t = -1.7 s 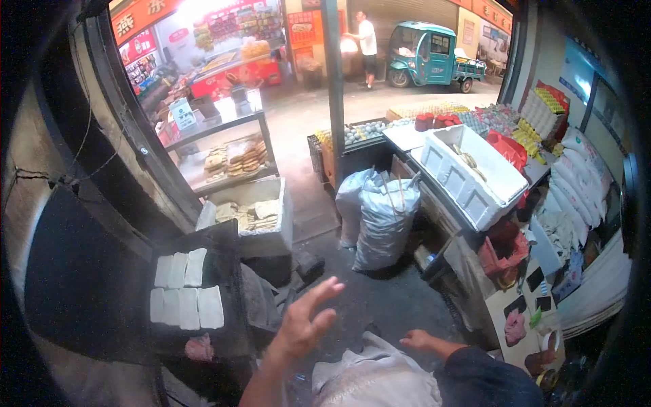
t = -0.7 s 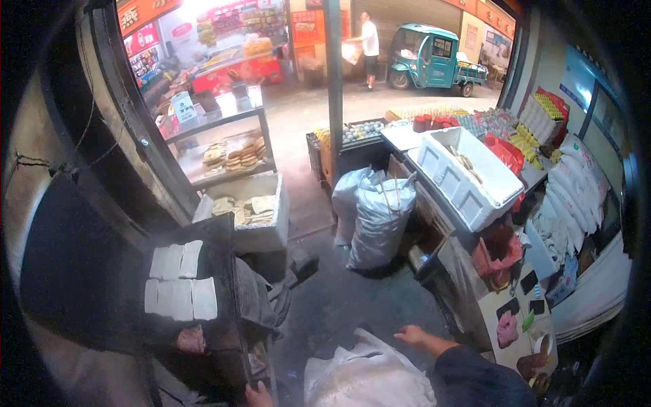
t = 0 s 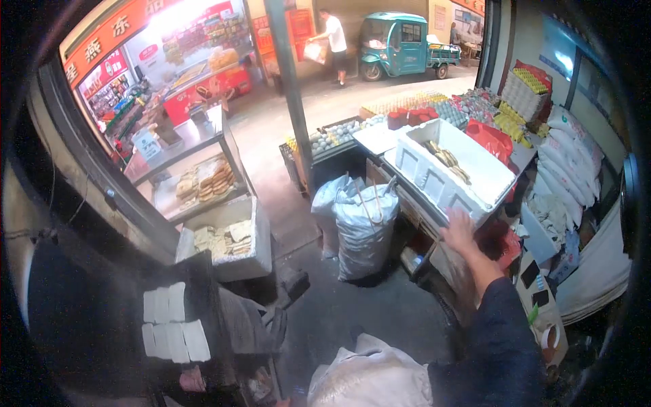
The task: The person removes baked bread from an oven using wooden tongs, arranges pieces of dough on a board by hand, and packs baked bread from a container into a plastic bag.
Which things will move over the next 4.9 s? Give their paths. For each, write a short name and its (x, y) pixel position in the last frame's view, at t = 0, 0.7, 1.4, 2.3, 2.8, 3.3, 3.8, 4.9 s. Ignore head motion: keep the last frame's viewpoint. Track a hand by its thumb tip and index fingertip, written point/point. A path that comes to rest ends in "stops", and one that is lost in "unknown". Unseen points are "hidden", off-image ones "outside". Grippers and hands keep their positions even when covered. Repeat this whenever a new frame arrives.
left hand: (295, 393)/(293, 393) (312, 350)/(298, 351) (297, 344)/(299, 347) (308, 332)/(302, 334) (307, 341)/(303, 342) (315, 336)/(311, 339) (301, 336)/(300, 341) (304, 348)/(303, 351)
right hand: (444, 231)/(450, 210) (456, 194)/(465, 189) (455, 191)/(462, 187) stops

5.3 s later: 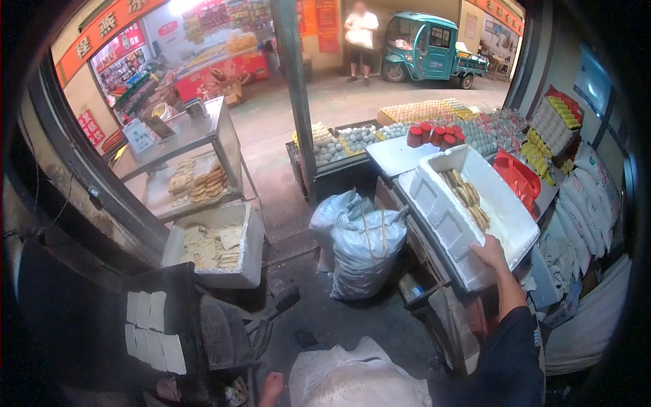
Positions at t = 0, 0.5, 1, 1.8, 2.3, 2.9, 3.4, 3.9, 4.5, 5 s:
white foam box of round breads: (474, 214) (473, 213) (473, 212) (472, 212) (473, 213) (471, 213) (470, 213) (469, 213) (470, 207) (511, 199)
left hand: (280, 374)/(281, 377) (282, 375)/(284, 378) (281, 374)/(284, 379) (283, 375)/(284, 377) (284, 374)/(285, 377) (282, 374)/(282, 374) (282, 373)/(282, 376) (274, 375)/(269, 370) (320, 269)/(321, 266) (469, 231)/(475, 216)
right hand: (472, 247)/(480, 238) (472, 247)/(479, 238) (472, 247)/(479, 240) (472, 247)/(479, 240) (473, 247)/(479, 240) (473, 247)/(476, 240) (473, 247)/(476, 241) (493, 226)/(489, 238) (486, 232)/(487, 241) (510, 233)/(512, 227)

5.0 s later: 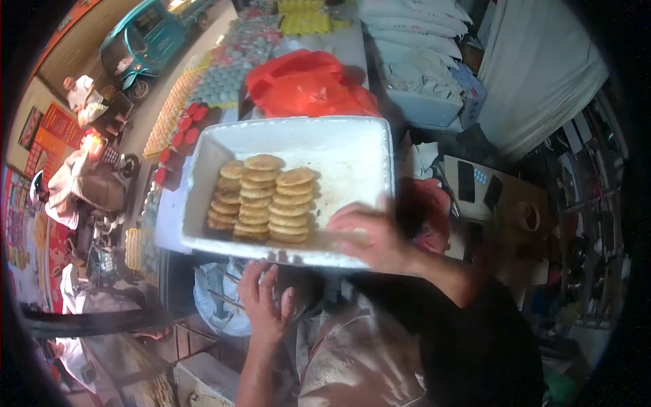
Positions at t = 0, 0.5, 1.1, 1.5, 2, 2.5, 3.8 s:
white foam box of round breads: (290, 190) (301, 169) (293, 166) (288, 170) (285, 172) (285, 178) (284, 188)
red cloth bag: (300, 79) (300, 79) (303, 44) (327, 48) (345, 37) (345, 37) hidden
red plastic bag: (351, 103) (351, 103) (351, 103) (351, 103) (365, 92) (355, 98) (263, 58)
left hand: (288, 287)/(273, 268) (296, 223)/(286, 213) (294, 229)/(290, 219) stops
right hand: (337, 244)/(332, 229) (357, 100)/(359, 90) (331, 6)/(328, 3) (319, 71)/(312, 59) (365, 103)/(375, 106) (346, 78)/(356, 79) (338, 95)/(340, 96)

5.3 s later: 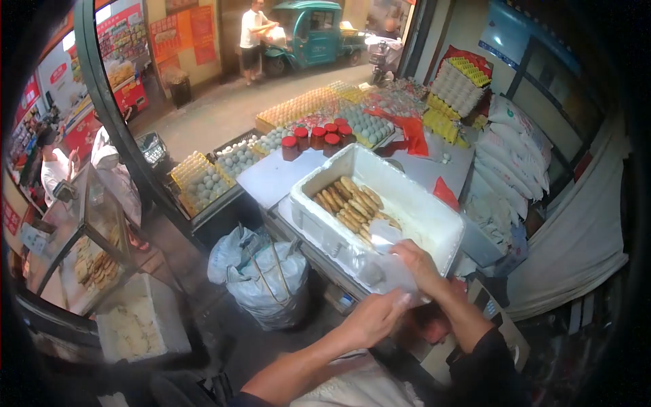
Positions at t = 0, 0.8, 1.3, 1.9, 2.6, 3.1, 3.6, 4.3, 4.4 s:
clear plastic bag: (392, 263) (370, 246) (363, 229) (233, 357) outside (205, 374) (157, 378) (176, 366) (176, 358)
left hand: (407, 297)/(405, 303) (315, 247)/(341, 245) (286, 244)/(300, 245) (202, 384)/(203, 379) outside (196, 381)/(200, 382) (156, 374)/(156, 370) (189, 386)/(186, 380) (192, 383)/(192, 381)
right hand: (400, 266)/(391, 249) (428, 201)/(424, 196) (456, 150)/(453, 144) (268, 331)/(245, 342) outside (193, 371)/(197, 373) (149, 385)/(151, 380) (129, 338)/(131, 333) (135, 340)/(137, 335)

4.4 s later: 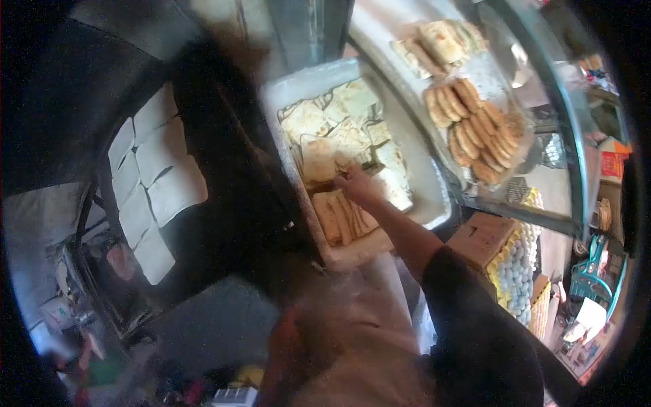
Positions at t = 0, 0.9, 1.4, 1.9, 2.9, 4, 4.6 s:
clear plastic bag: (325, 300) (339, 299) (336, 310) (386, 398) hidden hidden hidden
stack of square flatbreads: (336, 153) (349, 146) (446, 273) (404, 375) hidden hidden hidden
left hand: (293, 325)/(294, 314) (323, 325)/(324, 321) (303, 312)/(319, 265) outside/(177, 384) unknown
right hand: (334, 178)/(343, 171) (350, 143)/(356, 136) (420, 305)/(407, 240) (401, 380)/(433, 363) unknown

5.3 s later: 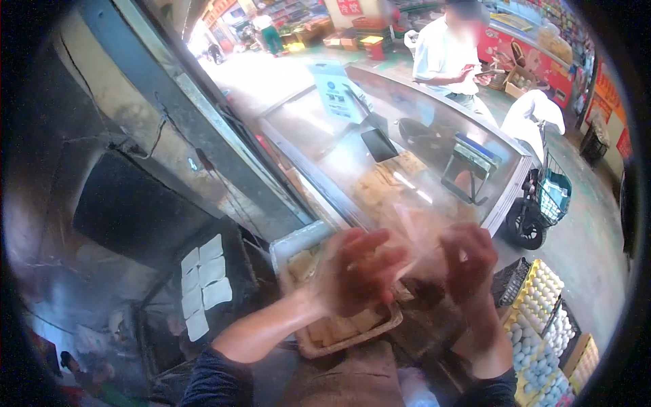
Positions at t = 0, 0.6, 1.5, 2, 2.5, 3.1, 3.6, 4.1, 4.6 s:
clear plastic bag: (419, 244) (538, 204) hidden hidden hidden hidden hidden hidden hidden
stack of square flatbreads: (425, 259) (531, 215) hidden hidden hidden hidden hidden hidden hidden
rectangular dough piece: (196, 325) (196, 325) (196, 325) (194, 324) (196, 329) (193, 328) (195, 323) (197, 318) (193, 305)
rectangular dough piece: (192, 302) (192, 302) (192, 302) (192, 302) (192, 302) (197, 301) (179, 327) (193, 333) (187, 325)
left hand: (394, 292)/(411, 266) (409, 305)/(416, 275) (297, 352)/(301, 339) (207, 335)/(195, 323) (206, 342)/(200, 331) (185, 309)/(183, 305) (170, 335)/(167, 327) (192, 338)/(191, 321) (180, 295)/(181, 290)
right hand: (445, 239)/(446, 238) (563, 170)/(554, 188) (569, 156)/(569, 142) (388, 384)/(397, 374) (267, 385)/(274, 383) (188, 338)/(197, 335) (191, 325)/(185, 318) (192, 333)/(197, 329) (187, 341)/(187, 328)

